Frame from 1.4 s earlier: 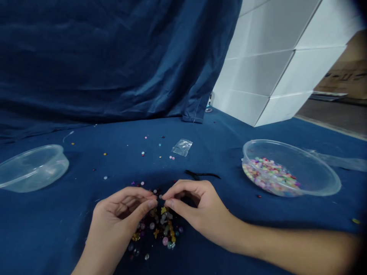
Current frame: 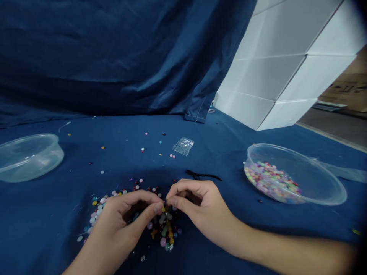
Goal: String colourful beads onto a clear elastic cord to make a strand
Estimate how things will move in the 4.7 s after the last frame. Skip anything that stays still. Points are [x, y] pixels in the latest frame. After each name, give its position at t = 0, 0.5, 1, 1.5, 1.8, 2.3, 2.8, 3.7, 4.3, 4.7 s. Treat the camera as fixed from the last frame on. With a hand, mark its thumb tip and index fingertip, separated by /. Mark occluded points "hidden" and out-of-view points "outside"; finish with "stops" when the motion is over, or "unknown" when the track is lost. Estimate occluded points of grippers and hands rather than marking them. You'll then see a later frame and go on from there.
clear elastic cord: [164, 204] [160, 199] [163, 205] [165, 206] [166, 207] [166, 207] [163, 207] [161, 202] [155, 194] [153, 190]
left hand: [163, 201]/[167, 202] [158, 193]/[159, 199] [163, 199]/[167, 199] [162, 195]/[163, 193] [163, 199]/[165, 199] [164, 207]/[167, 206] [163, 202]/[163, 214] [162, 197]/[162, 204] [155, 190]/[155, 196] [151, 185]/[152, 194]
right hand: [168, 198]/[166, 203] [166, 198]/[166, 197] [165, 203]/[171, 204] [165, 206]/[170, 205] [166, 203]/[170, 204] [168, 205]/[171, 207] [164, 206]/[169, 207] [164, 204]/[169, 206] [165, 206]/[168, 207] [167, 220]/[165, 227]

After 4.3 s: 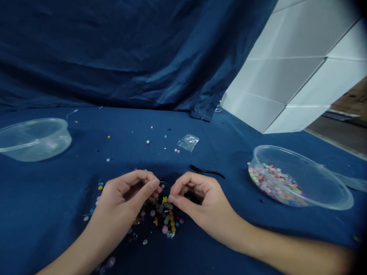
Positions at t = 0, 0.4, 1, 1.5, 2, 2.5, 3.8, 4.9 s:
clear elastic cord: [161, 183] [160, 180] [165, 188] [168, 195] stops
left hand: [162, 179]/[160, 185] [158, 174]/[158, 183] [165, 185]/[166, 189] [167, 194]/[168, 190] [168, 193]/[173, 189] [168, 193]/[172, 192] stops
right hand: [170, 195]/[173, 197] [171, 209]/[170, 215] [168, 201]/[170, 205] stops

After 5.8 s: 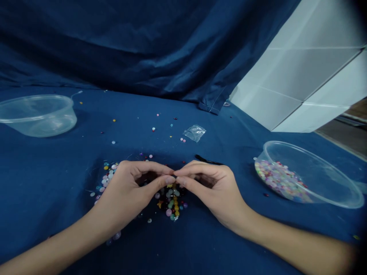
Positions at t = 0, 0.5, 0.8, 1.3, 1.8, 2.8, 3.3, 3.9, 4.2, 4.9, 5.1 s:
left hand: [174, 178]/[177, 170] [173, 177]/[179, 174] [174, 172]/[176, 177] [174, 170]/[177, 171] [175, 170]/[178, 172] [173, 170]/[175, 172] [174, 171]/[178, 165] [173, 171]/[175, 166] [172, 169]/[172, 163] [172, 169]/[169, 166] [173, 168]/[171, 171]
right hand: [178, 179]/[173, 177] [177, 175]/[172, 174] [178, 175]/[174, 176] [175, 176]/[173, 177] [175, 177]/[173, 178] [176, 179]/[172, 182] [175, 178]/[173, 181] [178, 175]/[175, 178] [182, 170]/[180, 173] [190, 175]/[194, 177] [171, 216]/[170, 217]

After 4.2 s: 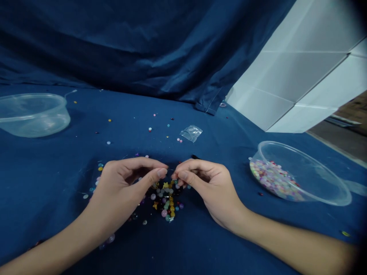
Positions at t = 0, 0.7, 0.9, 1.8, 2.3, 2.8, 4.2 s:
small clear bead: hidden hidden hidden hidden [167, 195] [173, 173] [171, 175]
left hand: [168, 169]/[168, 163] [168, 169]/[165, 166] [168, 168]/[167, 172] [170, 165]/[172, 172] [168, 167]/[172, 168] [173, 163]/[173, 163] [171, 170]/[174, 181]
right hand: [178, 170]/[176, 173] [185, 175]/[189, 177] [166, 217]/[165, 218] [156, 212]/[156, 216] [171, 188]/[168, 201] [175, 169]/[173, 177] [167, 176]/[170, 174]

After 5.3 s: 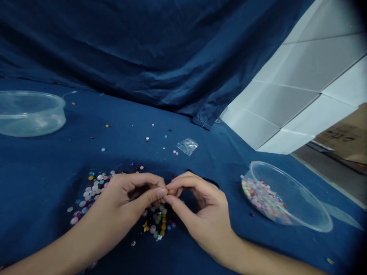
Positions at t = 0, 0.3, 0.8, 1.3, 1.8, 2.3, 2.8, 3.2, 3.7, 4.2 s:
left hand: [168, 186]/[167, 199] [168, 186]/[166, 200] [168, 186]/[167, 200] [167, 187]/[175, 190] [167, 187]/[171, 196] [168, 187]/[167, 200] [166, 185]/[175, 191] [167, 186]/[173, 191] stops
right hand: [167, 195]/[165, 192] [167, 195]/[166, 192] [167, 195]/[165, 192] [167, 195]/[164, 193] [166, 194]/[164, 192] [167, 194]/[163, 191] [175, 188]/[166, 190] [171, 190]/[164, 187] [170, 191]/[163, 190] [165, 193]/[162, 189]

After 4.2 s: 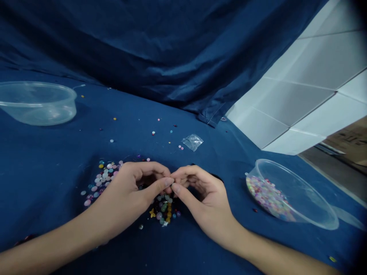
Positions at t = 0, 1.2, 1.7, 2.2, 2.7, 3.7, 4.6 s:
left hand: [175, 179]/[179, 181] [175, 182]/[179, 181] [175, 180]/[177, 190] [177, 180]/[180, 190] [177, 181]/[179, 191] [177, 181]/[177, 189] [175, 180]/[175, 192]
right hand: [173, 183]/[171, 179] [172, 182]/[171, 179] [176, 179]/[178, 187] [184, 175]/[185, 185] [195, 171]/[177, 185] [180, 182]/[168, 187] [175, 186]/[170, 177]

